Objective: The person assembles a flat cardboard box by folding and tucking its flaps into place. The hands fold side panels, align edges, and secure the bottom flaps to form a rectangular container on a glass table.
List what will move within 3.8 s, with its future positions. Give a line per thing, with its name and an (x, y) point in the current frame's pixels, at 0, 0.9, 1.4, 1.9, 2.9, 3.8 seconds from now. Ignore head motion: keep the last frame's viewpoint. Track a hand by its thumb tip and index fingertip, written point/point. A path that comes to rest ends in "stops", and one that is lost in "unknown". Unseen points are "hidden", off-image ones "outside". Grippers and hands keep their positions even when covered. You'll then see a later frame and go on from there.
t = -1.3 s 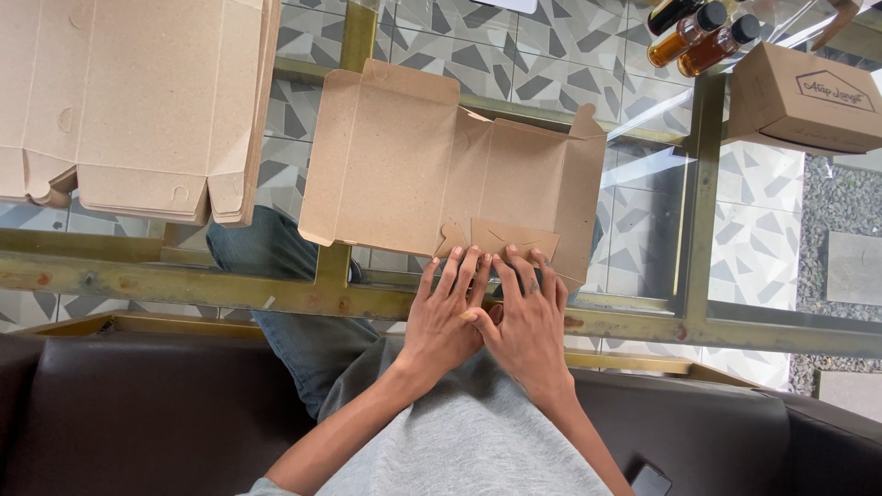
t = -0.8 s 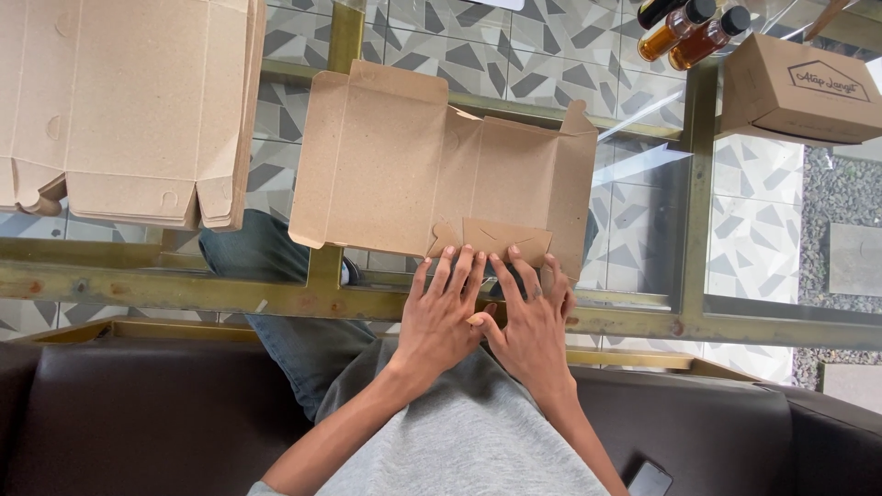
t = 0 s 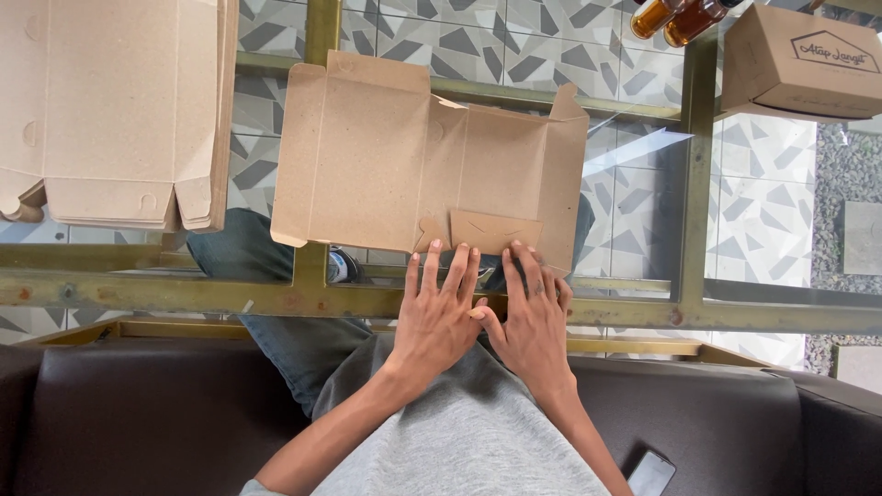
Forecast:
left hand: (486, 301)/(479, 252) (477, 307)/(481, 251) (476, 310)/(480, 251) (491, 294)/(485, 249) (481, 287)/(481, 250) (467, 306)/(474, 255)
right hand: (466, 312)/(503, 257) (454, 314)/(487, 255) (452, 312)/(485, 253) (466, 312)/(493, 254) (469, 307)/(495, 255) (444, 317)/(479, 252)

